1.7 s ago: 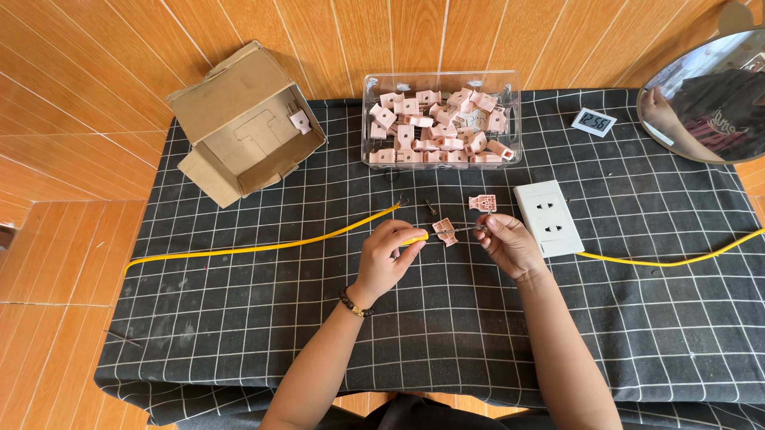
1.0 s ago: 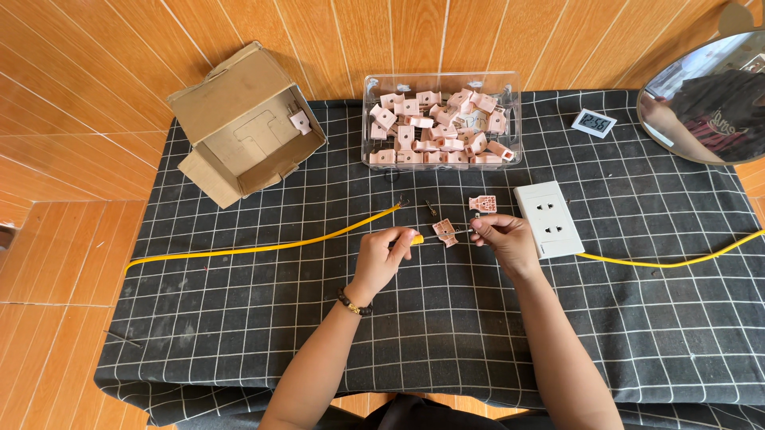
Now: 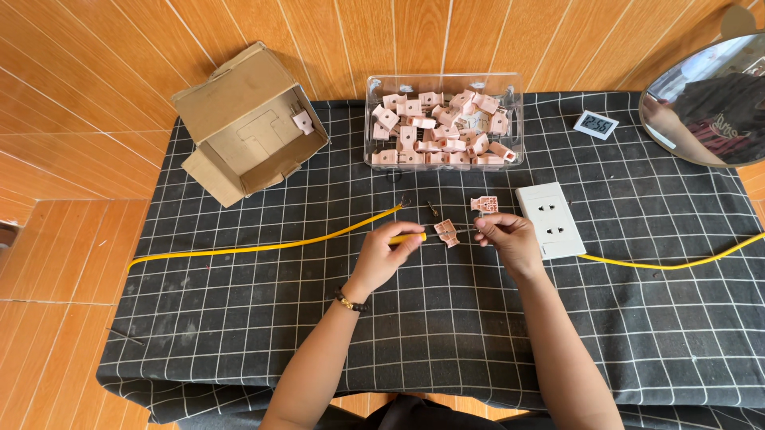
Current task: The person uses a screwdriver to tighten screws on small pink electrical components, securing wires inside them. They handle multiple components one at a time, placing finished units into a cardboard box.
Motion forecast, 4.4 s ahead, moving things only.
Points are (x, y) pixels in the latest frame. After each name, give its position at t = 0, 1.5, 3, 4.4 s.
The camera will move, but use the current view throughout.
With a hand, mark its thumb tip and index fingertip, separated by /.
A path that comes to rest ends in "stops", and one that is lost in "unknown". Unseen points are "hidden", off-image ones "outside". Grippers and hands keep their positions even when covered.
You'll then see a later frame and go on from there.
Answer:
yellow-handled screwdriver: (423, 236) (411, 222) (412, 223) (422, 233)
small metal plug pin: (433, 209) (433, 209) (476, 208) (480, 215)
left hand: (420, 236)/(424, 228) (414, 229)/(409, 220) (413, 231)/(409, 221) (422, 242)/(420, 229)
right hand: (477, 220)/(476, 223) (477, 220)/(480, 207) (475, 219)/(475, 202) (489, 217)/(485, 200)

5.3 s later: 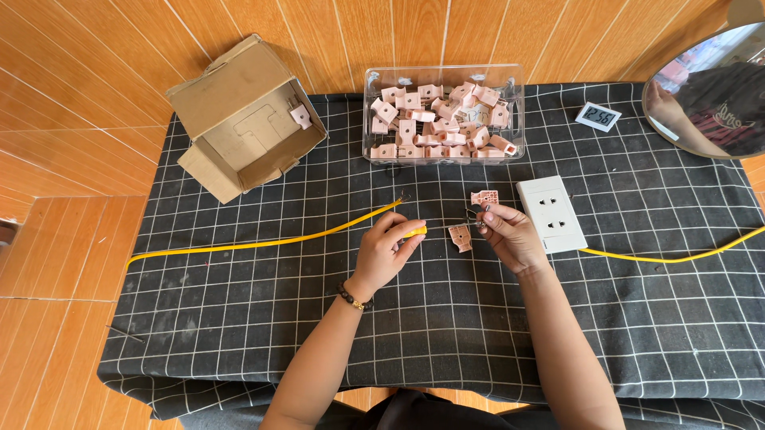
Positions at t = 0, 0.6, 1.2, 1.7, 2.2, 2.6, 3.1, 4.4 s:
yellow-handled screwdriver: (423, 231) (422, 231) (420, 235) (423, 230) (421, 229) (438, 251) (447, 272) (447, 272)
yellow cable with stripped end: (270, 242) (270, 242) (270, 242) (270, 242) (270, 242) (270, 242) (270, 242) (294, 259)
small metal plug pin: (480, 220) (472, 219) (472, 219) (475, 218) (473, 217) (492, 207) (476, 210) (466, 229)
left hand: (421, 234)/(425, 222) (417, 232)/(425, 225) (408, 219)/(412, 233) (419, 234)/(423, 219) (416, 229)/(420, 223) (437, 250)/(436, 243) (389, 216)/(389, 205) (435, 254)/(447, 243)
right hand: (486, 214)/(484, 203) (473, 219)/(476, 209) (469, 219)/(474, 209) (475, 217)/(480, 207) (472, 217)/(477, 208) (492, 203)/(496, 196) (483, 207)/(483, 203) (470, 228)/(467, 220)

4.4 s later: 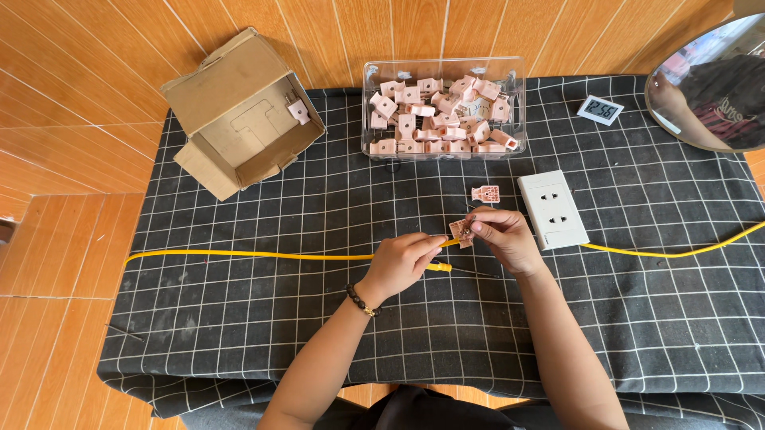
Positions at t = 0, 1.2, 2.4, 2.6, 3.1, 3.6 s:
yellow-handled screwdriver: (448, 268) (449, 268) (406, 231) stops
left hand: (436, 249)/(448, 239) (445, 279)/(438, 260) (399, 230)/(404, 229) (397, 228)/(402, 232) (401, 224)/(408, 222) (404, 229)/(410, 223)
right hand: (471, 223)/(468, 215) (470, 213)/(463, 206) (463, 217)/(460, 210) (463, 218)/(460, 210) (458, 214)/(458, 208) (456, 213)/(458, 207)

